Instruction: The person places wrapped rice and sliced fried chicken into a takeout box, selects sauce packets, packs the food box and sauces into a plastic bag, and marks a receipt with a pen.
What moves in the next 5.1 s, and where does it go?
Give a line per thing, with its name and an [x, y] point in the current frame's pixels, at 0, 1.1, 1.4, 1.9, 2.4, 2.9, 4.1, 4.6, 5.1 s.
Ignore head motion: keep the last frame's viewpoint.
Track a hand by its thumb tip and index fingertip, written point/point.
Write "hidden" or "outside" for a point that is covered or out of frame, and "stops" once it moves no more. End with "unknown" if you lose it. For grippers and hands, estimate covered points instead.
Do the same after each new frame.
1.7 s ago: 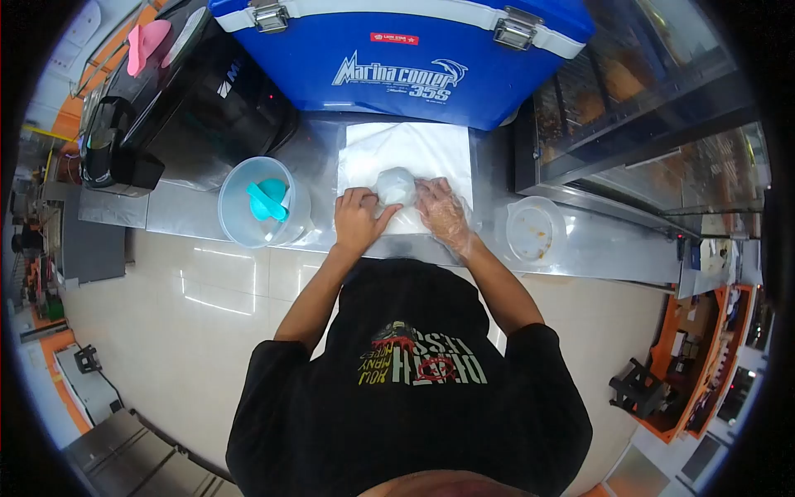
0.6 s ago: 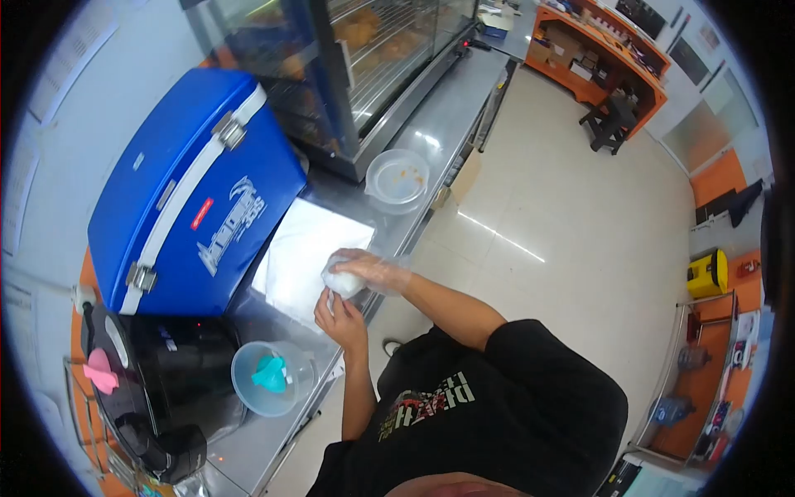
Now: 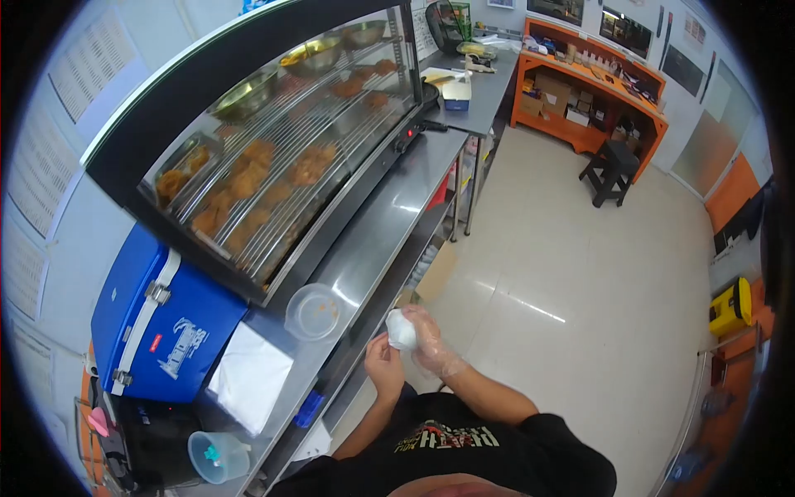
wrapped white rice ball: [400, 329] [525, 131] [530, 82] [469, 96] [464, 105] [453, 117] hidden hidden hidden
sliding glass warmer door: [242, 199] [242, 199] [242, 199] [242, 199] [242, 199] [242, 199] [242, 199] [281, 142] [313, 96]
left hand: [395, 342]/[392, 335] [459, 97]/[457, 89] [484, 106]/[482, 103] [479, 110]/[477, 106] [479, 111]/[476, 107] [483, 111]/[479, 106] [232, 232]/[208, 242] [247, 205]/[234, 199] [297, 162]/[285, 155]
right hand: [406, 320]/[405, 309] [528, 122]/[524, 127] [533, 76]/[525, 80] [464, 93]/[458, 93] [466, 104]/[458, 101] [454, 118]/[449, 116] [378, 214]/[372, 216] [309, 218]/[301, 213] [189, 160]/[183, 154]

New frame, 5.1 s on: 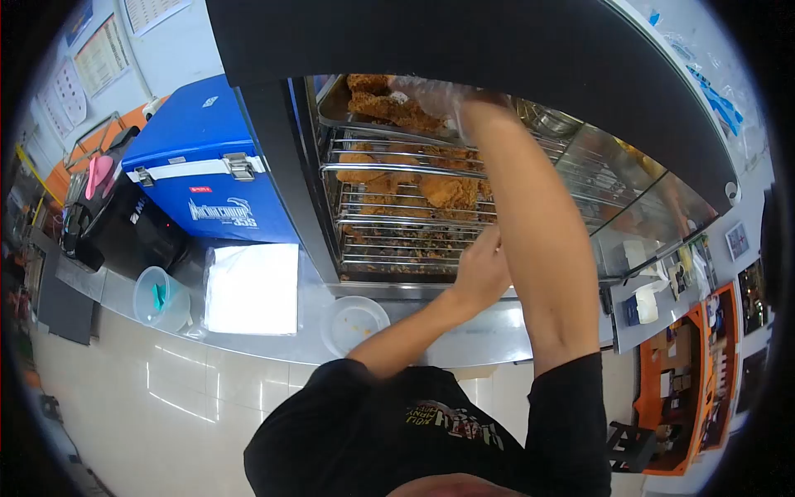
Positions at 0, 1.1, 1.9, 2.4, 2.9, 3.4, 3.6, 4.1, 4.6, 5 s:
sliding glass warmer door: [596, 199] [604, 205] [608, 210] [614, 209] [620, 219] [570, 231] [526, 229] [424, 172] [682, 254] hidden
fried chicken fillet: [379, 97] hidden [405, 92] [406, 101] [408, 103] [478, 350] [576, 415] [638, 404] [686, 317] [656, 248]
left hand: [516, 255]/[517, 236] [518, 260]/[518, 238] [515, 250]/[518, 236] [516, 249]/[517, 237] [518, 246]/[519, 239] [468, 244]/[459, 232] [432, 237]/[407, 233] [316, 214]/[286, 246] [660, 296]/[663, 295] [681, 292]/[684, 290]
right hand: [424, 94]/[425, 76] [398, 62]/[402, 48] [418, 67]/[422, 52] [431, 69]/[436, 53] [444, 86]/[448, 66] [540, 359]/[531, 330] [601, 424]/[604, 400] [645, 412]/[645, 405] [690, 321]/[689, 318] [660, 248]/[657, 241]

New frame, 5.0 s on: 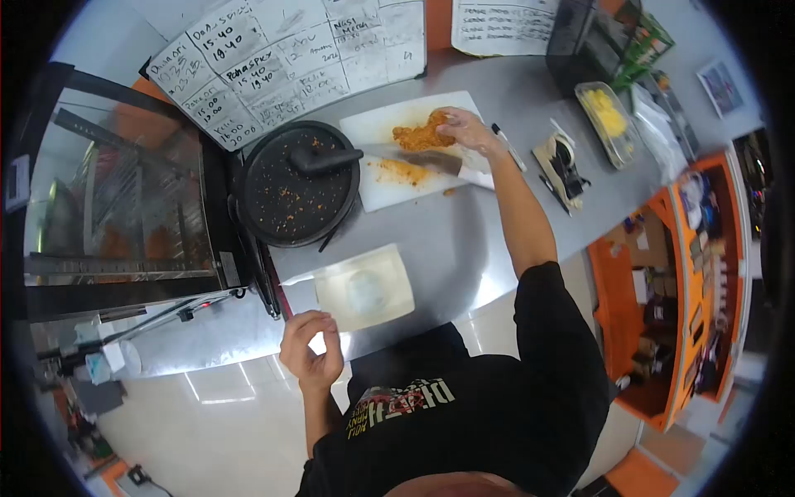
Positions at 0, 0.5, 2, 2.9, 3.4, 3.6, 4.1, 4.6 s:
white-handled knife: [437, 163] [427, 161] [427, 147] [428, 155] [412, 155] [413, 156] [418, 161] [437, 151]
left hand: [324, 322]/[325, 322] [324, 297]/[324, 293] [432, 80]/[430, 60] [418, 99]/[412, 85] [414, 86]/[406, 71] [411, 90]/[403, 76] [416, 91]/[407, 76] [438, 86]/[431, 73]
right hand: [435, 132]/[434, 116] [472, 180]/[472, 160] [439, 167]/[449, 172] [431, 175]/[443, 176] [422, 176]/[433, 176] [421, 175]/[433, 177] [431, 180]/[441, 182] [445, 162]/[456, 169]

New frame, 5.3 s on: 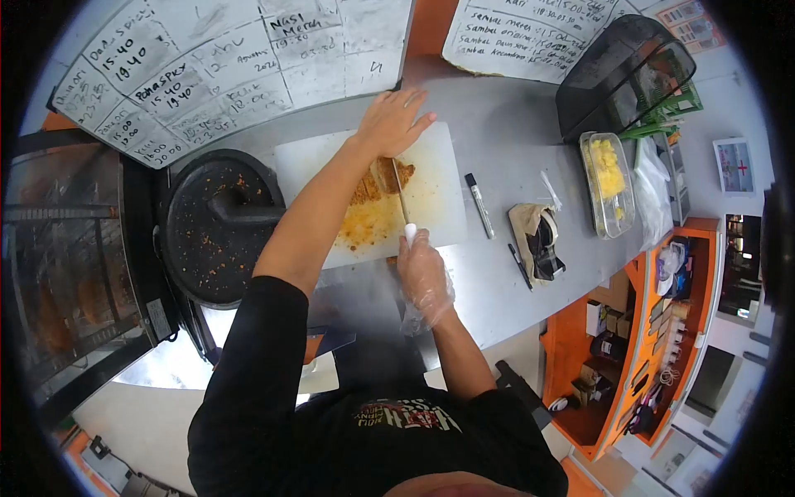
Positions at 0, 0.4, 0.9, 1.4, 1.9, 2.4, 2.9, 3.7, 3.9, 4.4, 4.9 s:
wrapped white rice ball: [292, 367] [292, 367] [292, 367] [292, 367] [292, 367] [292, 367] [292, 367] [285, 361] [288, 358] [285, 352] [294, 346]
cardboard takeout box: [318, 360] [318, 360] [318, 360] [318, 360] [318, 360] [318, 360] [318, 360] [288, 358] stops
fried chicken fillet: [383, 179] [383, 179] [383, 179] [348, 205] [341, 217] [365, 215] [366, 226] [336, 405] [306, 370] [308, 356] [312, 365]
white-handled knife: [402, 201] [394, 196] [445, 187] [448, 193] [451, 200] stops
left hand: [434, 115]/[431, 90] [426, 121]/[421, 97] [310, 247]/[306, 197] [263, 481]/[263, 473] [262, 482]/[260, 475] [249, 464]/[246, 455] [210, 434]/[210, 425] [304, 382]/[290, 356] [300, 381]/[282, 351] [293, 380]/[272, 353] [301, 383]/[283, 353]
right hand: [403, 238]/[416, 244] [398, 234]/[411, 239] [449, 257]/[466, 252] [302, 212]/[321, 169] [327, 235]/[325, 203] [354, 226]/[353, 197] [347, 252]/[342, 223] [327, 438]/[315, 396] [285, 390]/[290, 358] [297, 370]/[311, 350] [322, 384]/[321, 370]

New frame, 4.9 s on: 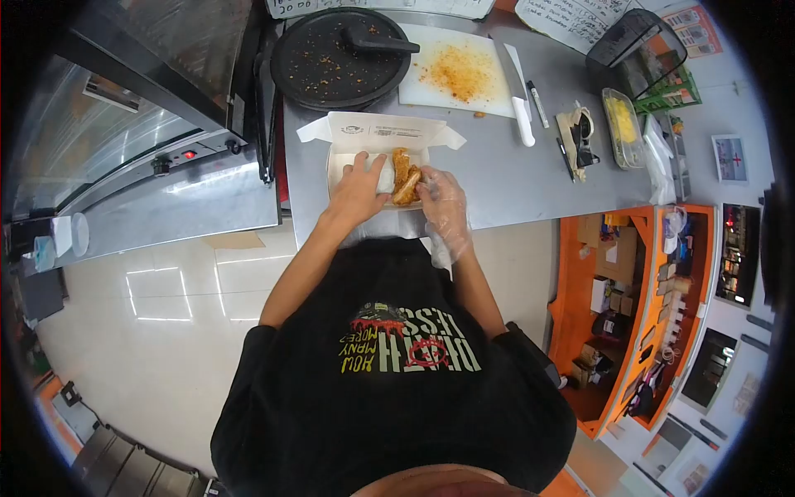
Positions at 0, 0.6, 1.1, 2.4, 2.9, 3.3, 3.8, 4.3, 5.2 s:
cardboard takeout box: [379, 169] [389, 164] [400, 169] stops
left hand: [387, 199]/[380, 157] [387, 206]/[376, 172] [70, 224]/[57, 208] unknown
right hand: [421, 185]/[424, 169] [434, 183]/[442, 169] [165, 213]/[163, 183] unknown

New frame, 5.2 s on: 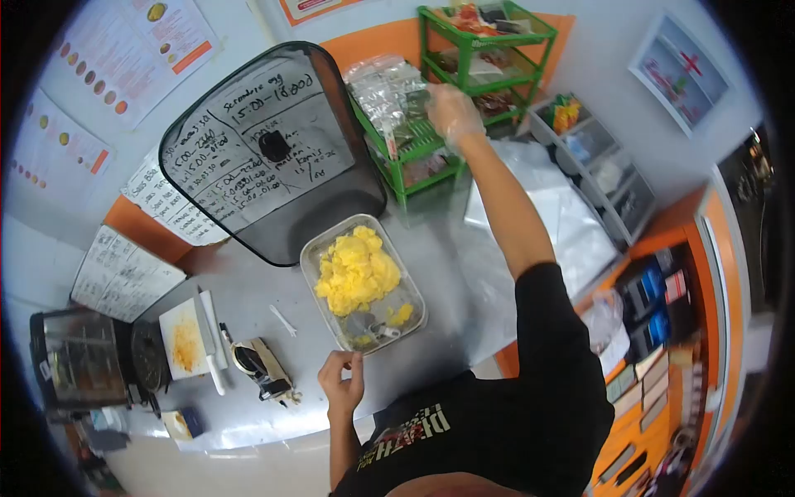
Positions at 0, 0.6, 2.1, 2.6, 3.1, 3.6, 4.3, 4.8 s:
green sauce packet: hidden [431, 120] [409, 317] [308, 435] outside [172, 463] [159, 428] [143, 436]
red-brown sauce packet: hidden hidden [483, 69] [360, 375] outside [172, 462] [159, 428] [144, 437]
left hand: [359, 353]/[356, 361] [402, 339]/[403, 349] [394, 323]/[401, 322] [305, 432]/[315, 420] outside/[250, 489] [178, 458]/[179, 453] [166, 428]/[162, 423] [154, 451]/[146, 449]
right hand: [436, 95]/[433, 90] [399, 119]/[408, 116] [484, 63]/[482, 63] [361, 348]/[363, 338] [250, 489]/[249, 485] [171, 456]/[167, 447] [177, 437]/[179, 434] [139, 432]/[141, 434]

